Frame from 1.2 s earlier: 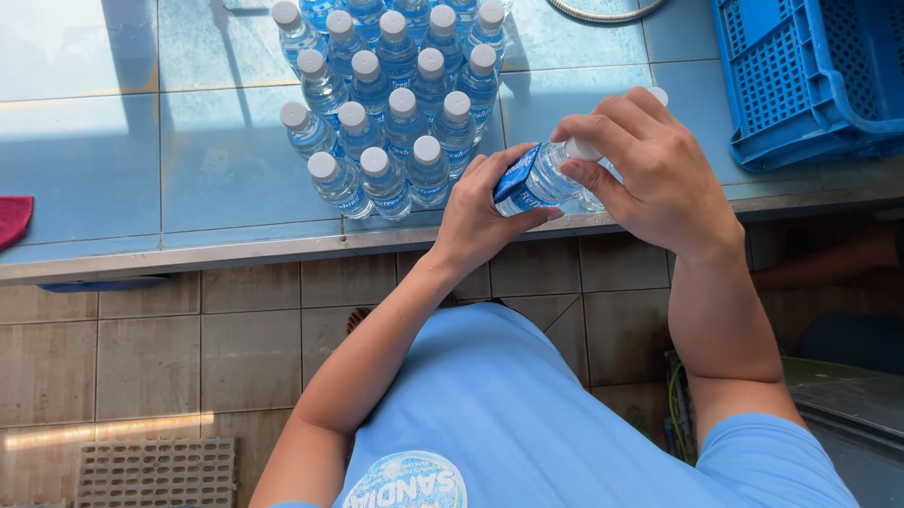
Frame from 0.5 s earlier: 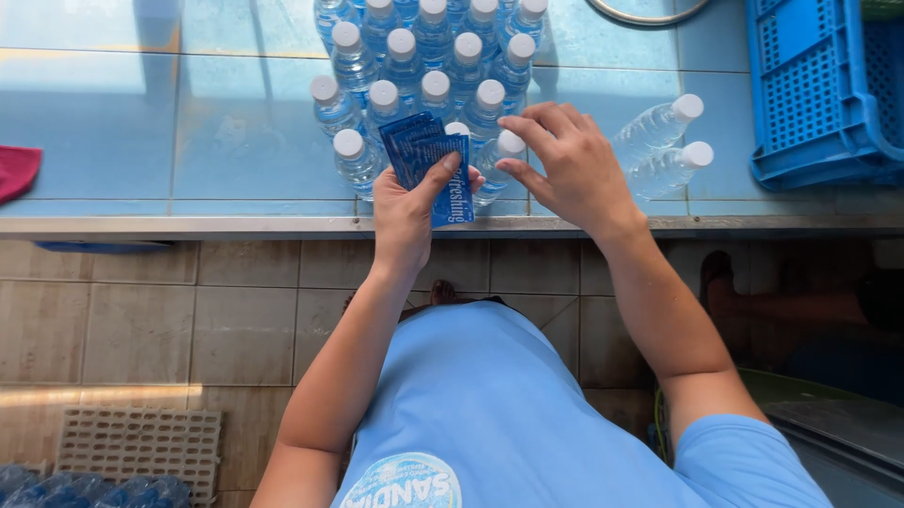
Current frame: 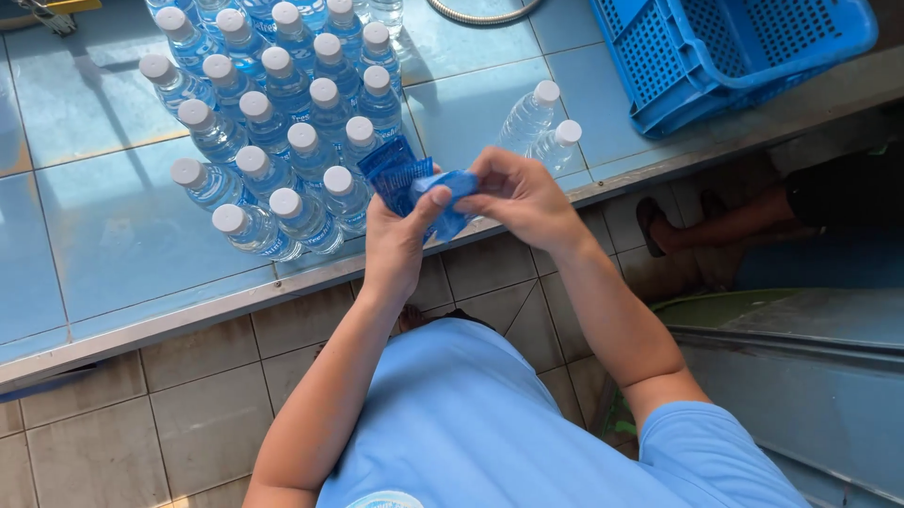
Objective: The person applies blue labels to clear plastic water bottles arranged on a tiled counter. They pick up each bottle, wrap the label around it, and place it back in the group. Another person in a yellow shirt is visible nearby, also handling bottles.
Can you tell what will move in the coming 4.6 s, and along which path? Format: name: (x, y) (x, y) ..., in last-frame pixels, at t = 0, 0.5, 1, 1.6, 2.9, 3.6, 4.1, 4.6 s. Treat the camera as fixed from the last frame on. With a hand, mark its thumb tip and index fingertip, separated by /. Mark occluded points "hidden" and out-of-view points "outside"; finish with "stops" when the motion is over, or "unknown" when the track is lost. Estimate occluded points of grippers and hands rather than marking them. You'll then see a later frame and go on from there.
clear water bottle with white cap: (551, 152) (551, 152) (508, 193) (486, 189) (410, 139) stops
clear water bottle with white cap: (525, 120) (525, 120) (525, 120) (525, 120) (525, 120) (528, 128) (507, 163) (500, 174)
stack of blue labels: (397, 176) (421, 187) (486, 188) (447, 196) (402, 169) (420, 170) (484, 157) (473, 176)
blue sleeve label: (448, 198) (559, 139) (517, 191) (489, 189) hidden hidden (406, 146) (406, 146)
blue sleeve label: hidden hidden hidden hidden (560, 92) (532, 115) (517, 151) (494, 177)
left hand: (434, 185)/(430, 175) (440, 181)/(459, 185) (526, 217)/(497, 163) (490, 231)/(466, 172) (434, 172)/(437, 174) (457, 176)/(459, 178) (525, 188)/(501, 128) (520, 208)/(485, 140)
right hand: (456, 205)/(461, 186) (576, 130)/(567, 123) (518, 182)/(532, 159) (498, 177)/(487, 152) (577, 86)/(555, 76) (528, 99)/(546, 94) (524, 143)/(530, 119) (517, 165)/(503, 133)

